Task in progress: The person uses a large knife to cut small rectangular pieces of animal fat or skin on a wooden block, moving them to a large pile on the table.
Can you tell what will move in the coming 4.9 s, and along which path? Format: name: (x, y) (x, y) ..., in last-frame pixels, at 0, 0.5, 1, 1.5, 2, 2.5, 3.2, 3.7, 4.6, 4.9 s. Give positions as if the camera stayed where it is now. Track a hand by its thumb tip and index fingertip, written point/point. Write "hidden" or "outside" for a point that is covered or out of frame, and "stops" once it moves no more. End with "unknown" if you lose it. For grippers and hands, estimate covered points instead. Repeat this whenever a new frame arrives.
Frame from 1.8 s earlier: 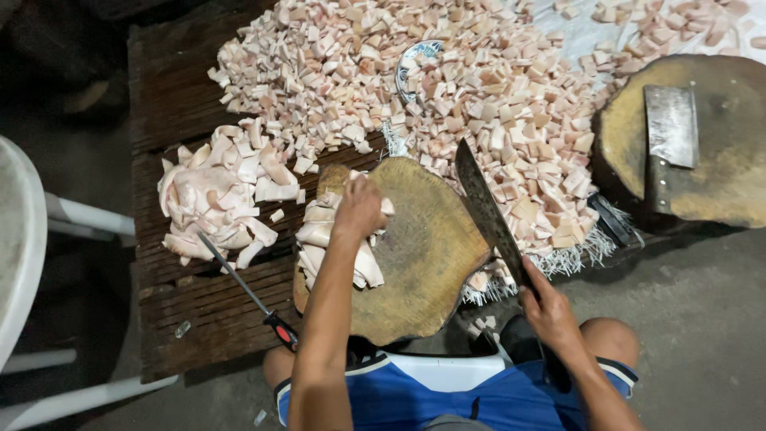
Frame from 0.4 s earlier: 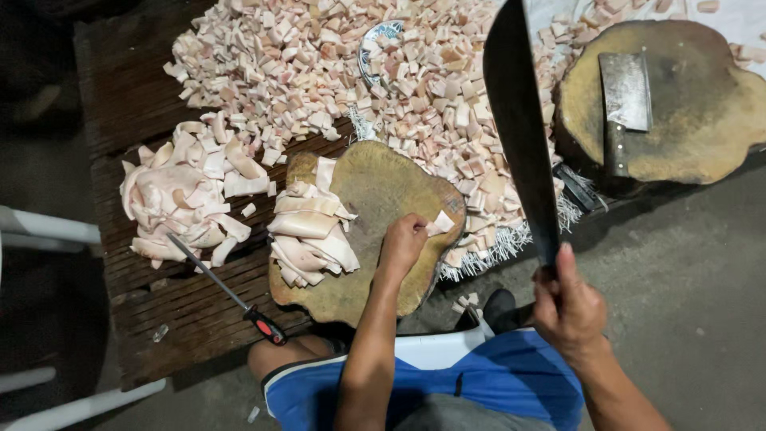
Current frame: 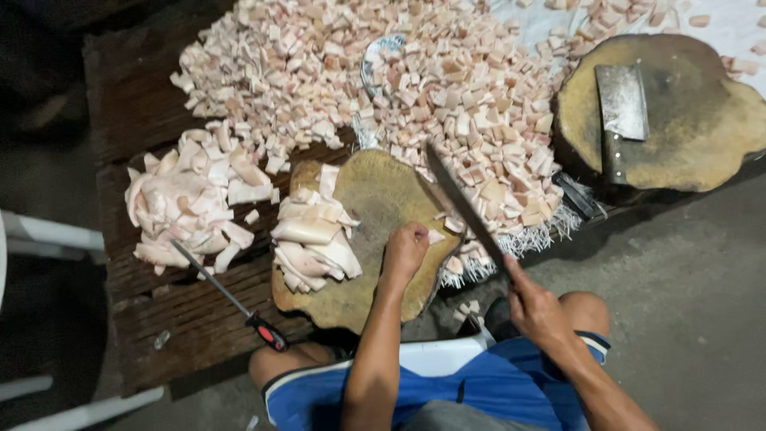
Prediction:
long dark machete: (485, 239) (459, 254) (452, 239) (458, 267) (514, 233) (508, 241) (507, 246) (496, 231) (515, 212) (484, 232)
narrow pork skin strip: (328, 181) (328, 181) (328, 181) (341, 176) (342, 177) (456, 216) (452, 212) (446, 238) (445, 234) (440, 238)
left hand: (426, 235)/(424, 231) (431, 237)/(428, 236) (362, 213)/(355, 201) (342, 185)/(329, 175) (345, 183)/(332, 175) (439, 227)/(440, 219) (442, 218)/(446, 208) (434, 261)/(433, 240) (431, 253)/(427, 244) (431, 254)/(427, 245)
right hand: (512, 293)/(510, 254) (501, 308)/(486, 262) (496, 298)/(485, 255) (513, 326)/(499, 279) (531, 287)/(535, 256) (519, 292)/(527, 260) (521, 292)/(526, 258) (524, 296)/(526, 256) (528, 293)/(533, 258) (518, 297)/(515, 259)

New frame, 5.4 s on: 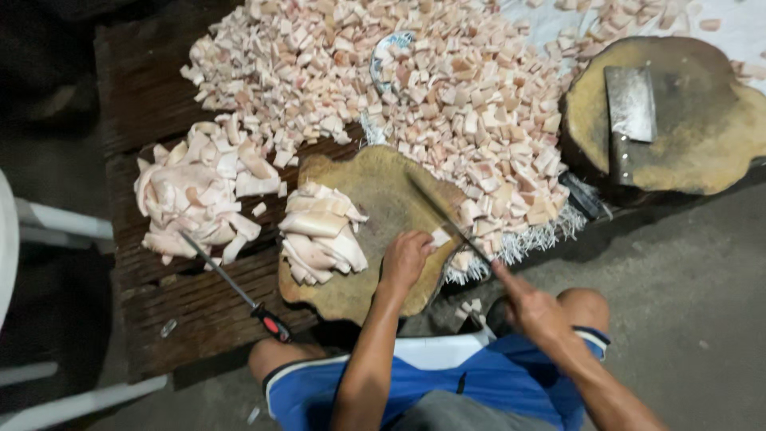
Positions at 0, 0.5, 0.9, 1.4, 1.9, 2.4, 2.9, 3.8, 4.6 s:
long dark machete: (467, 239) (451, 244) (466, 256) (443, 239) (490, 237) (503, 234) (478, 231) (472, 237) (485, 228)
wide pork skin strip: (312, 224) (312, 224) (312, 224) (308, 228) (340, 218) (442, 220) (430, 232) (422, 240) (421, 245)
left hand: (435, 248)/(430, 241) (427, 245)/(421, 242) (405, 238)/(404, 232) (333, 233)/(318, 217) (348, 222)/(336, 216) (443, 259)/(425, 219) (432, 242)/(425, 228) (400, 247)/(394, 244) (400, 256)/(399, 255)
right hand: (510, 300)/(498, 254) (502, 306)/(486, 263) (514, 318)/(503, 276) (478, 290)/(469, 253) (528, 294)/(520, 253) (525, 280)/(526, 248) (503, 285)/(503, 250) (501, 291)/(497, 247) (502, 271)/(501, 241)

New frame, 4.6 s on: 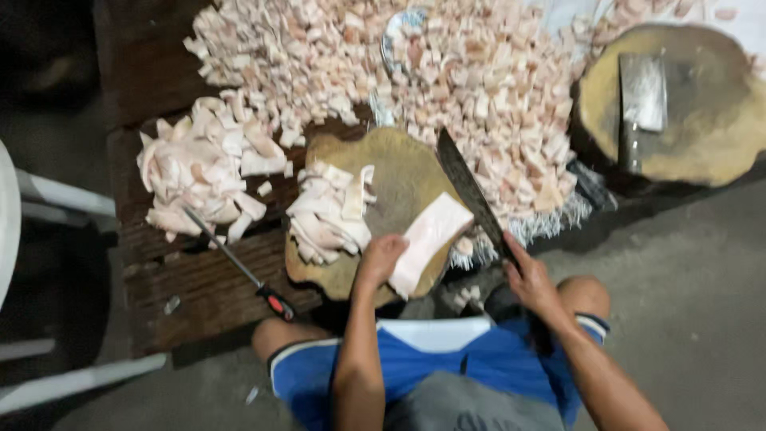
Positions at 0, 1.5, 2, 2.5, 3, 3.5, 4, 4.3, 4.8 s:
long dark machete: (491, 225) (463, 232) (464, 228) (476, 196) (464, 232) (468, 228) (438, 248) (444, 241) (457, 241)
wide pork skin strip: (429, 239) (423, 245) (429, 241) (427, 247) (413, 255) (429, 239) (410, 245) (413, 241) (420, 238)
left hand: (405, 250)/(403, 250) (403, 241)/(401, 242) (418, 231)/(413, 234) (413, 256)/(410, 255) (411, 255)/(403, 244) (422, 244)/(415, 234) (394, 241)/(388, 237) (403, 241)/(397, 230) (408, 237)/(404, 227)
right hand: (506, 269)/(507, 238) (501, 282)/(492, 240) (496, 286)/(491, 247) (519, 288)/(523, 249) (504, 290)/(492, 250) (500, 288)/(495, 250) (482, 304)/(472, 266) (490, 298)/(477, 258) (509, 295)/(491, 255)

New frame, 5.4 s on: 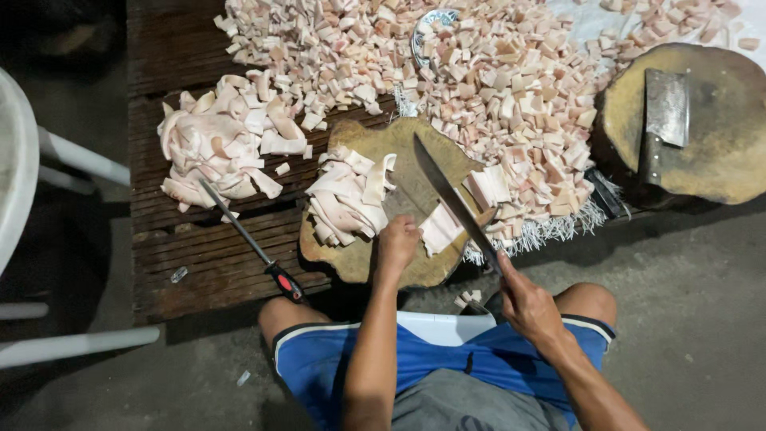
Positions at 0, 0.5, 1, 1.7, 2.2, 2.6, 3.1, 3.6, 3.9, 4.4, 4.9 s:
long dark machete: (472, 227) (454, 236) (479, 221) (486, 210) (490, 198) (474, 240) (473, 240) (498, 190) (464, 234) (522, 227) (526, 235)
left hand: (420, 230)/(410, 220) (424, 231)/(416, 225) (445, 236)/(438, 227) (430, 232)/(426, 233) (429, 233)/(425, 233) (425, 234)/(424, 236) (428, 229)/(425, 231) (424, 233)/(415, 231) (443, 240)/(433, 223) (458, 193)/(458, 171) (468, 187)/(465, 177)
right hand: (504, 290)/(501, 251) (506, 302)/(490, 261) (503, 274)/(502, 237) (516, 296)/(513, 255) (527, 289)/(533, 250) (508, 296)/(503, 254) (509, 296)/(498, 255) (520, 290)/(528, 252) (501, 285)/(493, 249) (530, 270)/(539, 238) (532, 280)/(540, 248)

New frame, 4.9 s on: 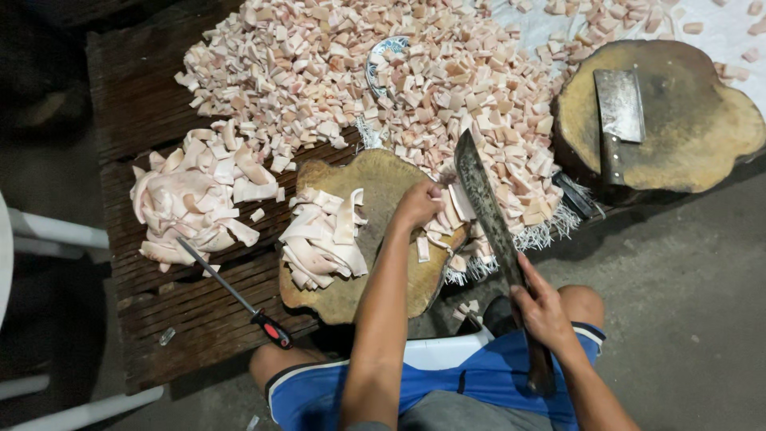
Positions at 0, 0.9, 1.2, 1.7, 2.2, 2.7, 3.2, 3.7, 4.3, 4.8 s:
long dark machete: (503, 247) (457, 244) (474, 207) (465, 216) (460, 248) (502, 238) (494, 245) (432, 258) (434, 269) (432, 275)
small rectangular pork skin piece: (440, 211) (430, 257) (426, 252) (424, 253) (424, 250) (425, 254) (425, 254) hidden hidden hidden
small rectangular pork skin piece: hidden hidden hidden hidden hidden (434, 211) (414, 214) (401, 268) (401, 274) (411, 267)
left hand: (442, 203)/(438, 192) (418, 265)/(415, 255) (413, 261)/(408, 252) (419, 257)/(410, 250) (415, 252)/(409, 251) (423, 202)/(429, 190) (412, 218)/(411, 202) (393, 275)/(390, 264) (394, 276)/(391, 266) (408, 274)/(397, 270)
right hand: (514, 291)/(519, 257) (495, 302)/(487, 262) (509, 309)/(508, 269) (513, 305)/(516, 268) (490, 295)/(487, 260) (512, 281)/(519, 248) (509, 286)/(516, 254) (475, 319)/(465, 279) (480, 324)/(463, 282) (485, 334)/(469, 291)

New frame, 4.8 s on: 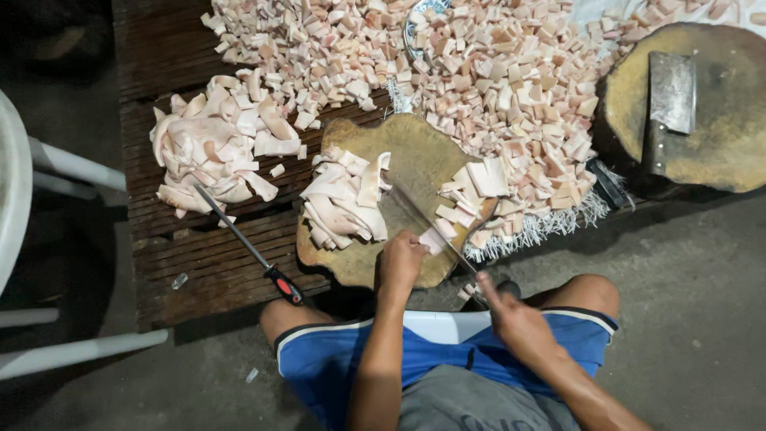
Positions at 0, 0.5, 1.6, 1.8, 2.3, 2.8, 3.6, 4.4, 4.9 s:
long dark machete: (452, 251) (522, 222) (461, 259) (472, 230) (502, 192) (484, 218) (513, 227) (459, 271) (470, 223)
small rectangular pork skin piece: hidden (461, 189) (392, 172) (436, 226) (434, 233) (434, 239) (430, 239) (430, 239) hidden
small rectangular pork skin piece: hidden hidden (437, 168) (437, 168) (437, 168) (437, 168) (437, 168) (392, 166) (434, 235)
left hand: (427, 248)/(416, 244) (438, 190)/(436, 184) (391, 185)/(389, 175) (421, 230)/(425, 224) (409, 257)/(421, 244) (416, 255)/(424, 250) (423, 169)/(427, 152) (383, 169)/(387, 162) (429, 240)/(425, 226)
right hand: (501, 314)/(490, 269) (531, 272)/(538, 237) (510, 322)/(499, 277) (510, 292)/(504, 249) (527, 292)/(537, 254) (524, 297)/(525, 254) (523, 274)/(530, 240) (508, 329)/(497, 287) (506, 282)/(503, 243)

